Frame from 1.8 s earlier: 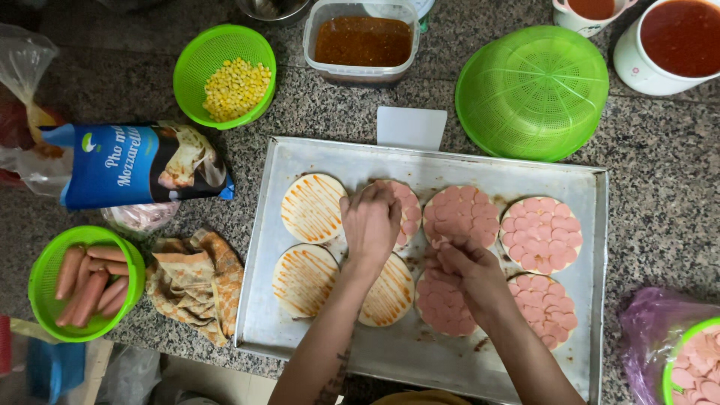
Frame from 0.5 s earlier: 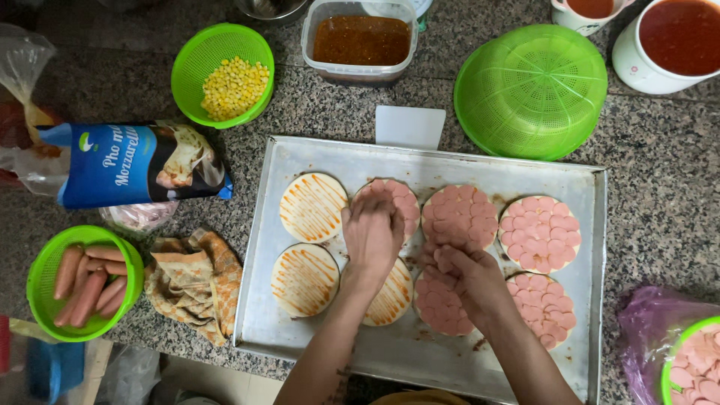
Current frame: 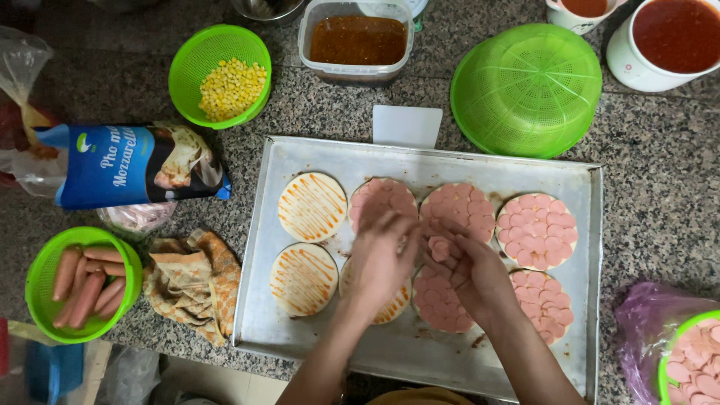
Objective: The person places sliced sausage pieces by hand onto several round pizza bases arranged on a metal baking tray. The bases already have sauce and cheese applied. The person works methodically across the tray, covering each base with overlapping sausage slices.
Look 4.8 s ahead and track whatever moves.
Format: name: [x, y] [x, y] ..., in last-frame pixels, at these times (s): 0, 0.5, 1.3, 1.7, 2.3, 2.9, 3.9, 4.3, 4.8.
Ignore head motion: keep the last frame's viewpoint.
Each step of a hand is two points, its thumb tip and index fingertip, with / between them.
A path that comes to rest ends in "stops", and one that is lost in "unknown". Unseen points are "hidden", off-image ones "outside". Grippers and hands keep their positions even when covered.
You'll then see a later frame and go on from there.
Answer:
handful of pink sausage slices: [439, 249] [436, 254] [423, 252] [437, 260] [431, 259] [420, 315] [428, 297] [433, 288] [419, 291]
left hand: [421, 235]/[421, 231] [430, 251]/[428, 237] [412, 248]/[412, 249] [381, 225]/[376, 230] [392, 219]/[386, 214] [410, 309]/[405, 315] [348, 276]/[349, 276] [386, 261]/[383, 261] [383, 256]/[374, 256]
right hand: [456, 234]/[440, 218] [442, 242]/[440, 215] [430, 246]/[419, 244] [439, 242]/[430, 256] [433, 255]/[424, 246] [417, 302]/[414, 306] [427, 295]/[426, 280] [429, 285]/[426, 275] [420, 282]/[416, 282]

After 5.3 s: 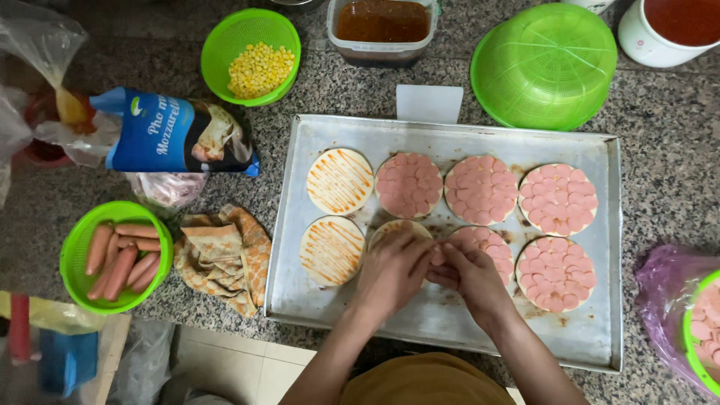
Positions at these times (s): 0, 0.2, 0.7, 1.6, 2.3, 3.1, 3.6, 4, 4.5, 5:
left hand: [433, 255]/[434, 246] [431, 265]/[434, 256] [426, 267]/[429, 261] [386, 232]/[387, 235] [402, 232]/[395, 240] [403, 235]/[393, 238] [403, 229]/[395, 230] [399, 249]/[404, 244] [400, 249]/[402, 241] [422, 269]/[420, 263]
right hand: [443, 246]/[434, 247] [442, 247]/[434, 238] [439, 255]/[423, 244] [440, 258]/[434, 245] [443, 256]/[440, 248] [442, 257]/[438, 249] [443, 258]/[438, 249] [445, 257]/[440, 247] [443, 249]/[440, 250] [431, 256]/[431, 266]

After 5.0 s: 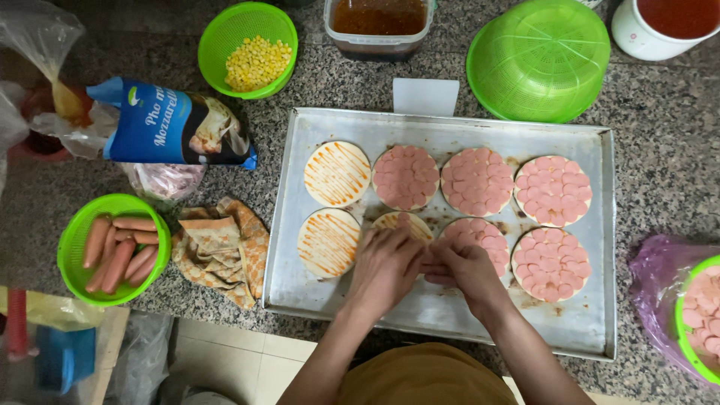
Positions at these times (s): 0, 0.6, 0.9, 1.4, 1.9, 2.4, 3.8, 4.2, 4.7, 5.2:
left hand: [422, 259]/[420, 253] [399, 242]/[395, 247] [402, 241]/[394, 247] [419, 251]/[411, 244] [399, 257]/[396, 261] [403, 255]/[395, 261] [621, 382]/[624, 386] [603, 358]/[610, 349] [665, 383]/[664, 372] [661, 382]/[657, 370]
right hand: [430, 247]/[430, 257] [445, 238]/[441, 249] [441, 253]/[443, 253] [433, 254]/[427, 255] [437, 255]/[428, 254] [438, 257]/[431, 258] [650, 292]/[620, 286] outside [682, 353]/[710, 293] outside

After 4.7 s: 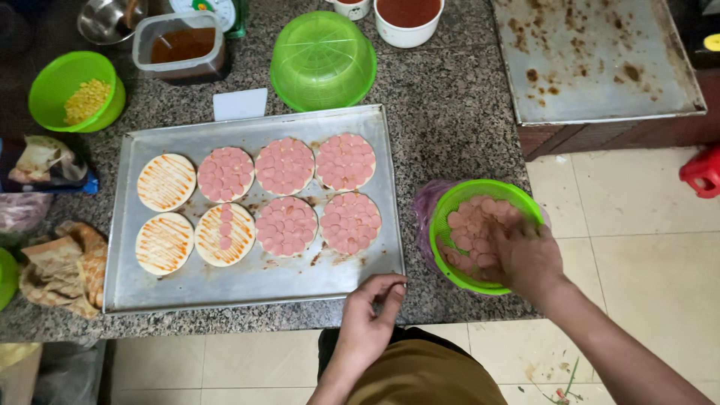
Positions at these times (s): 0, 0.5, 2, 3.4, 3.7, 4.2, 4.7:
handful of pink sausage slices: hidden [495, 235] [501, 236] [482, 226] [393, 251] [276, 250] [261, 251]
left hand: [402, 288]/[408, 281] [397, 288]/[403, 281] [404, 287]/[409, 278] [395, 284]/[400, 273] [376, 251]/[380, 243] [257, 249]/[260, 248] [227, 248]/[232, 249]
right hand: [478, 275]/[490, 220] [493, 234]/[488, 227] [499, 233]/[489, 234] [468, 230]/[465, 224] [391, 254]/[391, 246] [273, 247]/[276, 251] [258, 247]/[257, 244]

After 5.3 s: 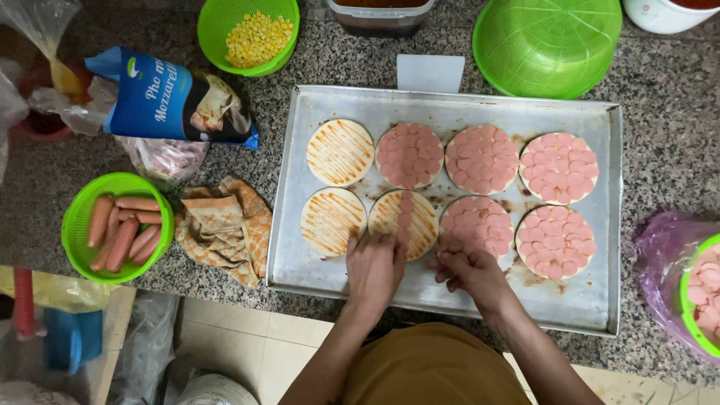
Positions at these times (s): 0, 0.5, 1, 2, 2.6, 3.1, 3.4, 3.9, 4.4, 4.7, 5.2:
handful of pink sausage slices: [443, 263] [438, 265] [455, 259] [457, 261] [436, 251] [442, 220] [443, 224] [431, 223] [434, 220] [430, 224] [423, 225]
left hand: [406, 248]/[397, 249] [436, 262]/[437, 259] [409, 257]/[404, 259] [408, 253]/[398, 254] [438, 243]/[429, 243] [399, 195]/[398, 195] [397, 195]/[393, 193] [421, 210]/[418, 207] [381, 203]/[378, 207] [386, 199]/[381, 202] [390, 198]/[380, 206]
right hand: [439, 255]/[436, 255] [434, 253]/[423, 246] [458, 237]/[448, 255] [455, 254]/[442, 236] [434, 233]/[420, 225] [440, 215]/[437, 219] [442, 222]/[439, 220] [435, 213]/[428, 221] [434, 209]/[429, 221] [431, 216]/[425, 226] [422, 226]/[415, 222]

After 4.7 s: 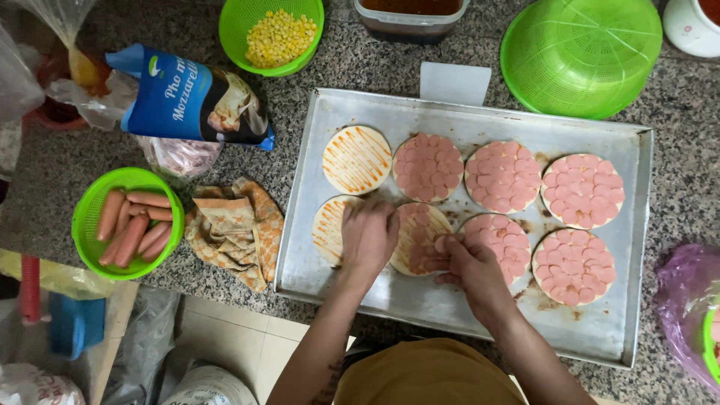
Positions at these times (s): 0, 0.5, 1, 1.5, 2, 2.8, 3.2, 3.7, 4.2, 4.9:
handful of pink sausage slices: [443, 244] [436, 245] [440, 260] [447, 253] [438, 260] [432, 265] [443, 258] [437, 266] [428, 269] [431, 264]
left hand: [399, 215]/[393, 218] [405, 215]/[393, 222] [378, 225]/[373, 232] [390, 224]/[383, 231] [400, 229]/[391, 230] [425, 269]/[425, 270] [374, 240]/[369, 246] [388, 239]/[381, 244] [396, 240]/[390, 245] [425, 268]/[421, 264]
right hand: [445, 237]/[438, 246] [435, 246]/[428, 241] [428, 263]/[419, 242] [452, 245]/[438, 249] [447, 255]/[432, 235] [435, 265]/[424, 237] [449, 248]/[436, 233] [437, 265]/[429, 243] [428, 261]/[421, 258] [434, 251]/[432, 259]

